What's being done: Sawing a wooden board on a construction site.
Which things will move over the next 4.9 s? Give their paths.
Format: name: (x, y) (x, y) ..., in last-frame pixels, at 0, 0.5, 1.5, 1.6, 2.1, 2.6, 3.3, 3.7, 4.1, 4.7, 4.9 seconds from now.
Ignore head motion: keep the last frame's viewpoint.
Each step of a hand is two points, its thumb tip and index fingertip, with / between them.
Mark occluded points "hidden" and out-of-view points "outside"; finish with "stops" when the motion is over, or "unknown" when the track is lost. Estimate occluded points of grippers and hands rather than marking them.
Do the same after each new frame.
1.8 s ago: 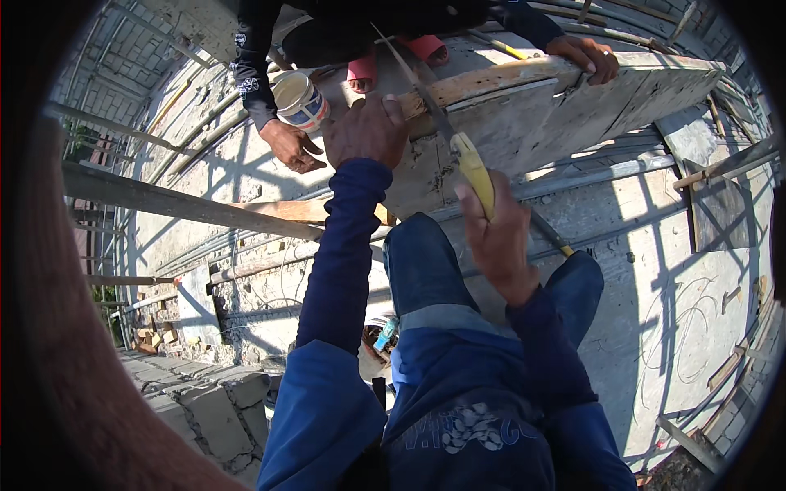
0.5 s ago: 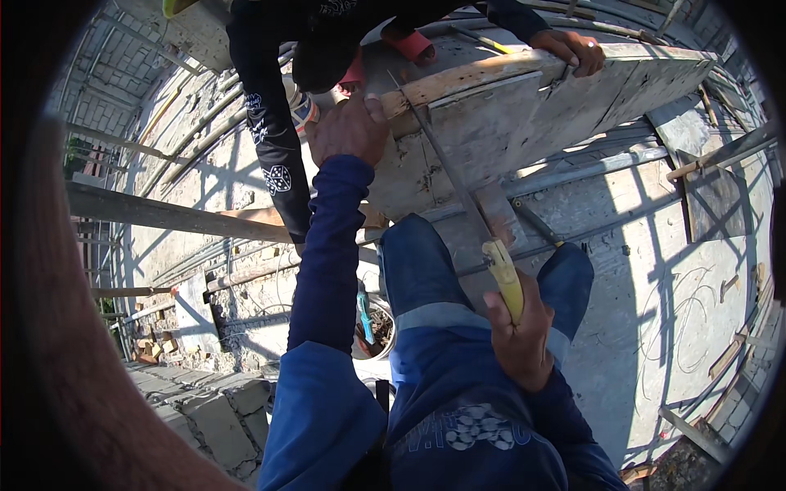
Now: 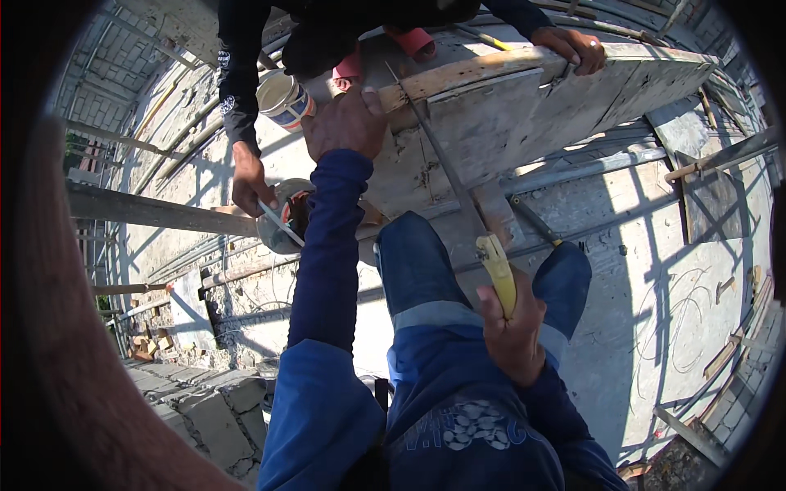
hand saw with yellow handle: (469, 209) (465, 202) (467, 199) (482, 216) (482, 214) (482, 218) (418, 91) (463, 181) (482, 227) (474, 209) (421, 99)
right hand: (479, 272)/(494, 254) (472, 267)/(491, 244) (478, 267)/(492, 246) (491, 274)/(503, 254) (488, 274)/(501, 255) (490, 279)/(505, 260) (429, 137)/(447, 134) (477, 244)/(490, 231) (499, 299)/(509, 283) (488, 264)/(495, 249) (442, 160)/(452, 154)

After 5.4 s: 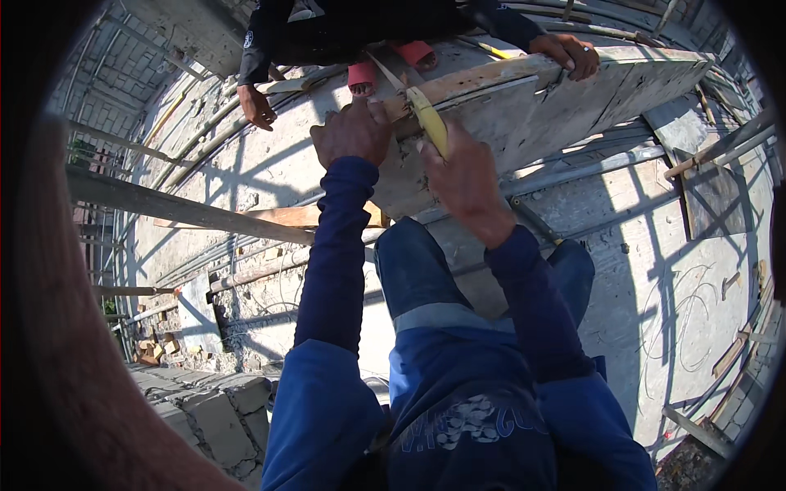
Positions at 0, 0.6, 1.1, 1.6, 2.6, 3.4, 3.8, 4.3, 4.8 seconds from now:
hand saw with yellow handle: (409, 92) (408, 105) (481, 230) (461, 181) (439, 139) (480, 224) (423, 123) (426, 120) (419, 109)
left hand: (372, 97)/(362, 103) (366, 100)/(357, 109) (364, 97)/(357, 105) (374, 99)/(365, 106) (374, 99)/(367, 106) (360, 96)/(351, 105) (362, 97)/(354, 108) (386, 107)/(357, 107) (397, 106)/(362, 105)
right hand: (431, 147)/(442, 143) (431, 163)/(443, 153) (494, 292)/(505, 275) (478, 238)/(485, 223) (435, 185)/(446, 176) (491, 286)/(500, 270) (433, 179)/(444, 174) (444, 189)/(463, 160) (436, 163)/(449, 159)

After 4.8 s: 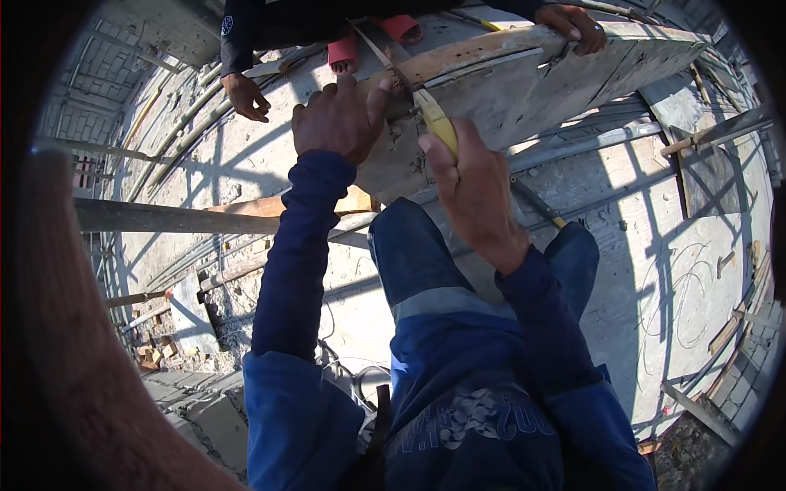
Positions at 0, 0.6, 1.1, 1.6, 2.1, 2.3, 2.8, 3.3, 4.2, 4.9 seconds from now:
hand saw with yellow handle: (415, 92) (451, 173) (426, 132) (480, 220) (487, 231) (421, 110) (426, 123) (437, 147) (456, 143) (437, 118)
left hand: (389, 89)/(348, 88) (354, 74)/(339, 82) (357, 79)/(341, 90) (349, 90)/(338, 99) (355, 83)/(342, 86) (359, 81)/(348, 89) (357, 78)/(345, 85) (364, 88)/(351, 94) (358, 151)/(353, 176) (361, 174)/(366, 187)
right hand: (437, 152)/(449, 147) (474, 232)/(485, 214) (444, 187)/(453, 169) (498, 294)/(509, 275) (503, 299)/(513, 280) (434, 167)/(451, 166) (440, 176)/(452, 169) (441, 198)/(458, 184) (478, 187)/(495, 207) (449, 143)/(479, 165)

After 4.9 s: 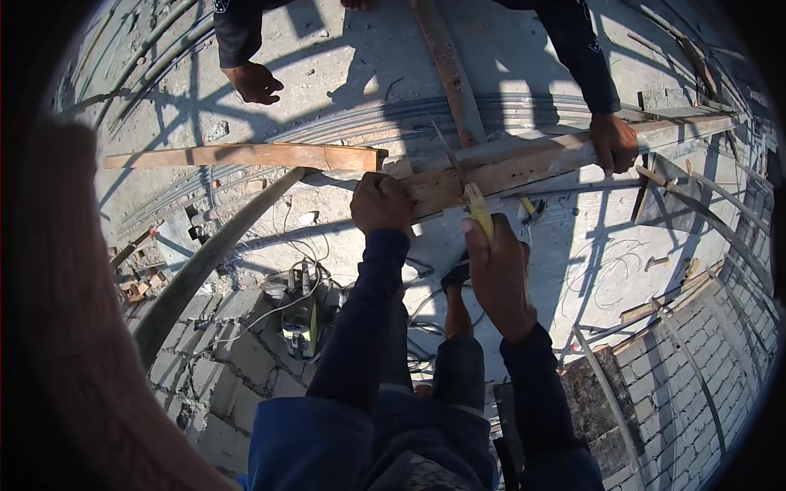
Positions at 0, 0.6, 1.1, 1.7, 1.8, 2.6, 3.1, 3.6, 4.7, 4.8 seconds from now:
hand saw with yellow handle: (468, 187) (468, 231) (476, 235) (495, 281) (469, 200) (500, 283) (497, 295) (492, 280) (464, 189) (460, 185)
right hand: (473, 229)/(486, 238) (479, 277)/(489, 280) (486, 285)/(496, 294) (505, 333)/(513, 333) (478, 255)/(489, 263) (507, 347)/(515, 342) (501, 338)/(508, 333) (495, 320)/(504, 319) (468, 237)/(480, 242) (463, 239)/(476, 245)

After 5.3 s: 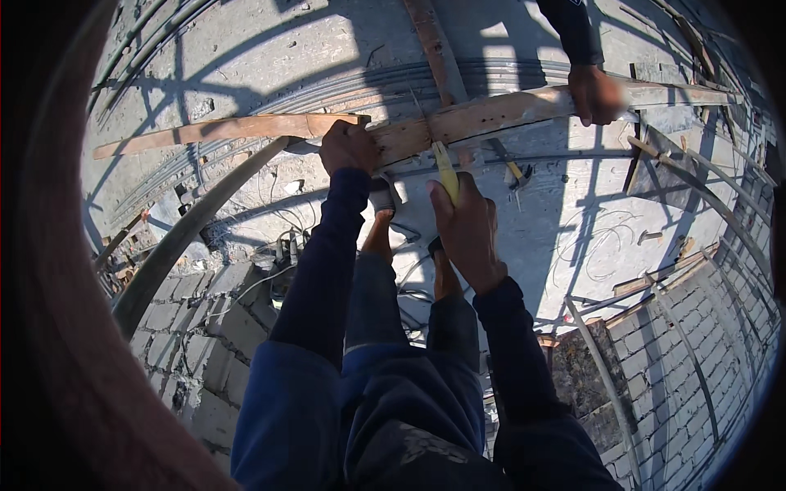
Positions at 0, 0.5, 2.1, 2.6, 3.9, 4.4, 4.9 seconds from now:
hand saw with yellow handle: (436, 146) (434, 143) (441, 161) (434, 147) (442, 179) (434, 123) (457, 207)
left hand: (354, 128)/(357, 132) (355, 134)/(356, 137) (358, 143)/(361, 148) (349, 116)/(348, 121) (391, 123)/(358, 77) (400, 121)/(371, 69) (403, 130)/(379, 86)
right hand: (443, 206)/(457, 210) (436, 195)/(451, 201) (440, 198)/(448, 200) (429, 176)/(434, 174) (442, 225)/(452, 211) (433, 155)/(443, 149) (460, 264)/(469, 250)

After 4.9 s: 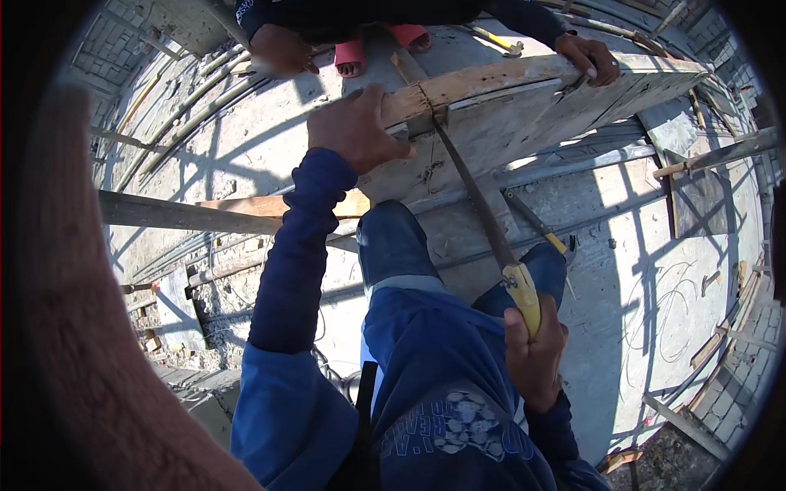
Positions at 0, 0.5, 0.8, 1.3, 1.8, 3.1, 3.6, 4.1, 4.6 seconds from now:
hand saw with yellow handle: (489, 223) (478, 212) (436, 117) (442, 132) (435, 119) (466, 186) (439, 129) (443, 132) (478, 220)
left hand: (407, 150)/(376, 105) (399, 144)/(367, 93) (406, 141)/(370, 95) (402, 136)/(369, 82) (403, 134)/(368, 87) (401, 150)/(371, 101) (404, 135)/(369, 89) (405, 135)/(368, 89) (396, 132)/(364, 85)
right hand: (512, 308)/(521, 295) (488, 284)/(499, 276) (447, 164)/(463, 171) (453, 174)/(467, 184) (446, 164)/(463, 168) (476, 244)/(492, 244) (451, 160)/(466, 170) (448, 174)/(464, 179) (485, 279)/(496, 271)

